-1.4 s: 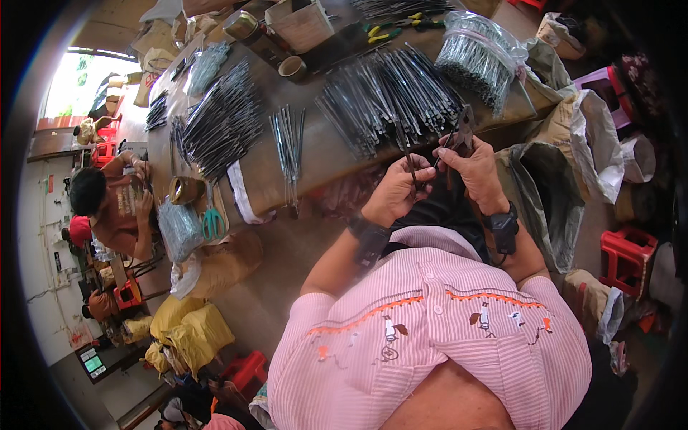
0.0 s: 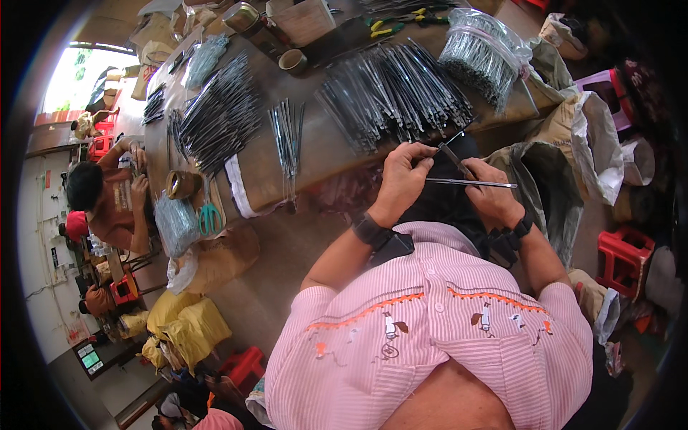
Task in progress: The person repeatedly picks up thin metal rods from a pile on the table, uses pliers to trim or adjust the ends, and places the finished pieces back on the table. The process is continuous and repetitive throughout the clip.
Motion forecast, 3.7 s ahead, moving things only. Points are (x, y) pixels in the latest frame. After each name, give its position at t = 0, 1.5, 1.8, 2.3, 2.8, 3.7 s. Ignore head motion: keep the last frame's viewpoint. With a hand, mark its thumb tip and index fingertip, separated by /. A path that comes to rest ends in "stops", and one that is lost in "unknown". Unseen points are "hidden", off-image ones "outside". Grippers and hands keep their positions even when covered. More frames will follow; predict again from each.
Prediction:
brown-handled pliers: (458, 163) (484, 155) (500, 156) (526, 115) (528, 131) (494, 135)
metal rod with attached wire: (464, 183) (287, 135) hidden hidden hidden hidden
thin dark metal rod: hidden hidden hidden hidden (316, 122) (411, 143)
thin silver wire: hidden hidden hidden hidden (517, 101) (453, 147)
left hand: (430, 161)/(433, 151) (292, 148)/(282, 148) (340, 135)/(326, 140) (338, 148)/(325, 141) (326, 158)/(325, 145) (428, 169)/(423, 158)
right hand: (470, 181)/(464, 164) (483, 176)/(478, 171) (499, 158)/(489, 154) (510, 121)/(512, 120) (524, 117)/(519, 116) (470, 136)/(473, 130)

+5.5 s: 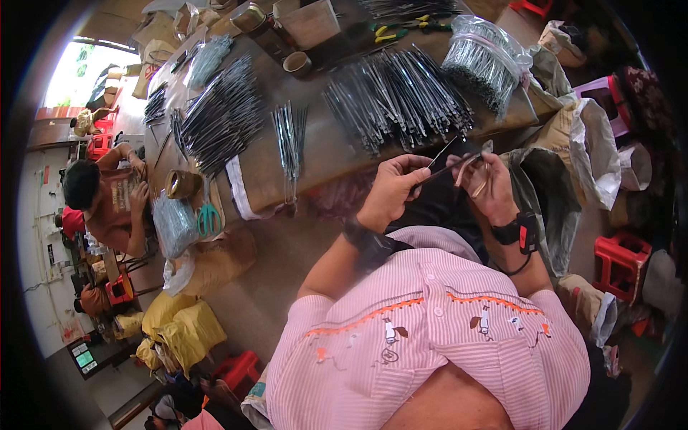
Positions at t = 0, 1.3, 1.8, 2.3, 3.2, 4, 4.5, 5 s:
brown-handled pliers: (476, 164) (451, 175) (414, 168) (444, 155) (522, 137) (524, 105) (532, 116) (514, 105)
thin dark metal rod: (443, 170) (442, 174) (383, 158) (285, 143) hidden hidden hidden hidden
thin silver wire: (442, 152) (436, 152) (384, 151) (283, 142) hidden hidden hidden hidden
thin dark metal rod: hidden hidden hidden hidden hidden (327, 127) (329, 134) (350, 141)
left hand: (429, 170)/(431, 162) (421, 174)/(419, 160) (370, 174)/(367, 166) (292, 161)/(285, 165) (343, 147)/(343, 144) (337, 167)/(338, 156) (341, 174)/(341, 163) (361, 177)/(361, 163)
right hand: (481, 150)/(465, 149) (461, 189)/(454, 177) (427, 189)/(421, 178) (445, 182)/(435, 173) (522, 138)/(517, 130) (505, 103)/(513, 102) (511, 117)/(516, 114) (514, 89)/(512, 91)

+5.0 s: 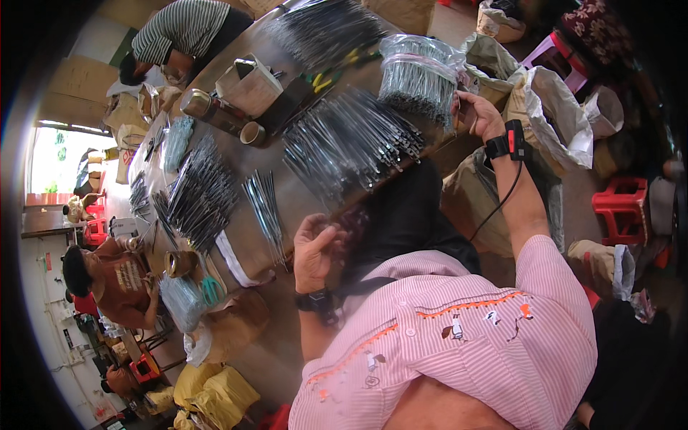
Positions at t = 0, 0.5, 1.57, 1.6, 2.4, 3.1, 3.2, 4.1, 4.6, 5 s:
brown-handled pliers: (460, 107) (476, 138) (403, 173) (402, 174) (412, 170) (405, 172) (400, 174) (414, 165) (401, 174) (408, 173)
thin dark metal rod: (312, 198) (338, 198) (347, 197) (347, 197) (364, 189) (367, 187) (375, 180) (380, 198) (385, 212) (355, 207)
thin silver wire: (451, 107) (461, 118) (383, 197) (383, 198) (394, 201) (391, 201) (389, 204) (394, 197) (392, 202) (389, 204)
left hand: (331, 228)/(327, 215) (346, 222)/(344, 210) (377, 214)/(367, 209) (377, 214)/(368, 209) (388, 231)/(389, 218) (386, 224)/(386, 213) (369, 209)/(384, 218) (389, 215)/(385, 208) (387, 219)/(386, 207) (382, 222)/(386, 208)
right hand: (456, 91)/(454, 94) (465, 131)/(464, 133) (385, 186)/(388, 178) (383, 188)/(386, 180) (399, 174)/(400, 165) (394, 181)/(392, 173) (391, 184)/(391, 176) (396, 169)/(396, 159) (392, 175)/(391, 167) (393, 175)/(392, 171)

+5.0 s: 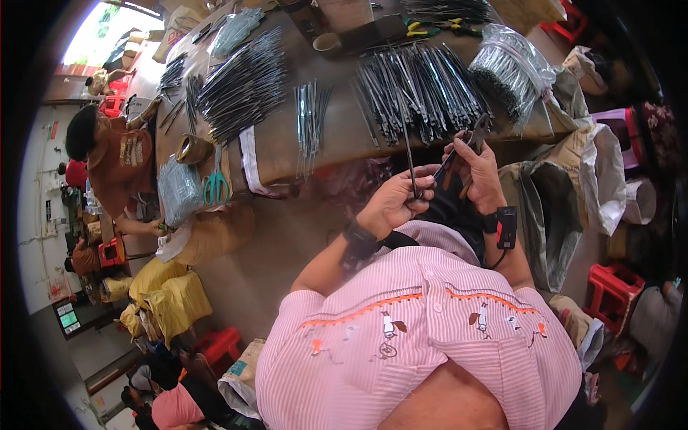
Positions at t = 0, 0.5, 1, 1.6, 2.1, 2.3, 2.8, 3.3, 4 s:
brown-handled pliers: (473, 145) (469, 144) (473, 149) (491, 184) (466, 177) (462, 174) (456, 176) (440, 164) (421, 149)
thin dark metal rod: (409, 153) (403, 150) (420, 157) (426, 187) (471, 190) (471, 187) (467, 182) (417, 147) (337, 118)
thin silver wire: (443, 164) (441, 167) (449, 166) (455, 152) (456, 153) (453, 151) (447, 152) (417, 142) (336, 118)
left hand: (429, 178)/(436, 167) (428, 178)/(436, 167) (435, 181)/(443, 169) (439, 174)/(444, 164) (434, 172)/(440, 161) (433, 169)/(439, 158) (430, 171)/(434, 162) (396, 172)/(393, 153) (333, 142)/(333, 140)
right hand: (460, 140)/(458, 136) (455, 143)/(452, 140) (463, 141)/(459, 138) (499, 175)/(481, 179) (467, 208)/(456, 172) (471, 202)/(459, 166) (467, 195)/(459, 181) (447, 181)/(440, 166) (430, 173)/(419, 157)

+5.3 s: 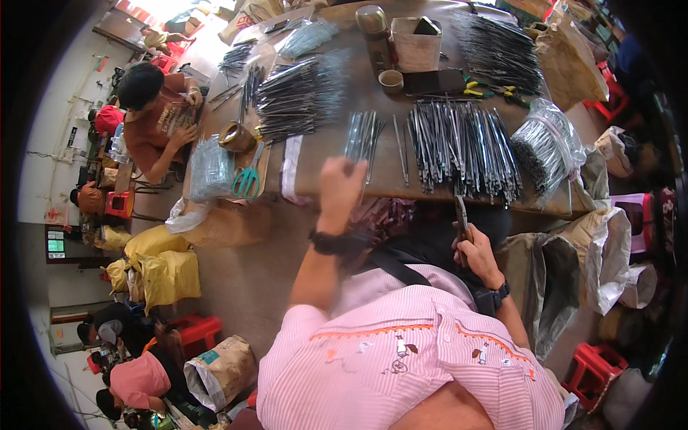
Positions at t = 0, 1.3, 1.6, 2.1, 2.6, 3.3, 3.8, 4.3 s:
brown-handled pliers: (462, 220) (460, 229) (460, 229) (458, 230) (458, 230) (548, 227) (559, 211) (561, 214)
left hand: (360, 163)/(352, 170) outside outside outside (348, 411)/(362, 387) (405, 174)/(396, 160) (400, 167)/(397, 166) (399, 179)/(401, 173)
right hand: (463, 242)/(455, 228) (460, 251)/(451, 232) (461, 250)/(451, 234) (460, 251)/(450, 235) (459, 252)/(449, 234) (548, 232)/(545, 221) (544, 208)/(549, 208) (565, 198)/(561, 195)

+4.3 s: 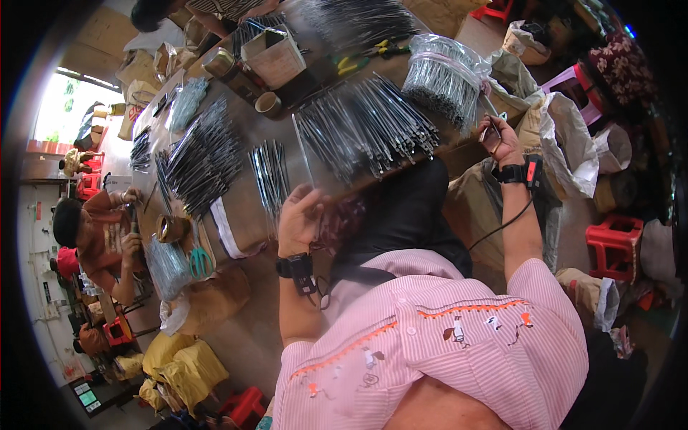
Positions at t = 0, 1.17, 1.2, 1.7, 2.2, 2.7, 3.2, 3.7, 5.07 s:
brown-handled pliers: (495, 131) (432, 154) (432, 154) (407, 162) (420, 162) (416, 155) (434, 172) (426, 192) (387, 179)
thin dark metal rod: (304, 156) (357, 180) (357, 180) (339, 177) (367, 183) (365, 177) (415, 181) (429, 194) (297, 184)
thin silver wire: (489, 120) (396, 178) (396, 178) (381, 184) (395, 193) (392, 183) (409, 171) (404, 169) (296, 182)
left hand: (314, 192)/(313, 185) (380, 200)/(375, 193) (380, 200)/(375, 193) (372, 201)/(366, 195) (390, 218)/(391, 202) (379, 189)/(379, 194) (396, 191)/(395, 189) (390, 193)/(393, 182) (307, 194)/(307, 193)
right hand: (491, 114)/(485, 114) (405, 169)/(407, 166) (405, 169)/(407, 167) (388, 174)/(390, 168) (404, 167)/(403, 161) (396, 170)/(397, 163) (427, 169)/(420, 170) (432, 223)/(413, 195) (400, 199)/(389, 185)

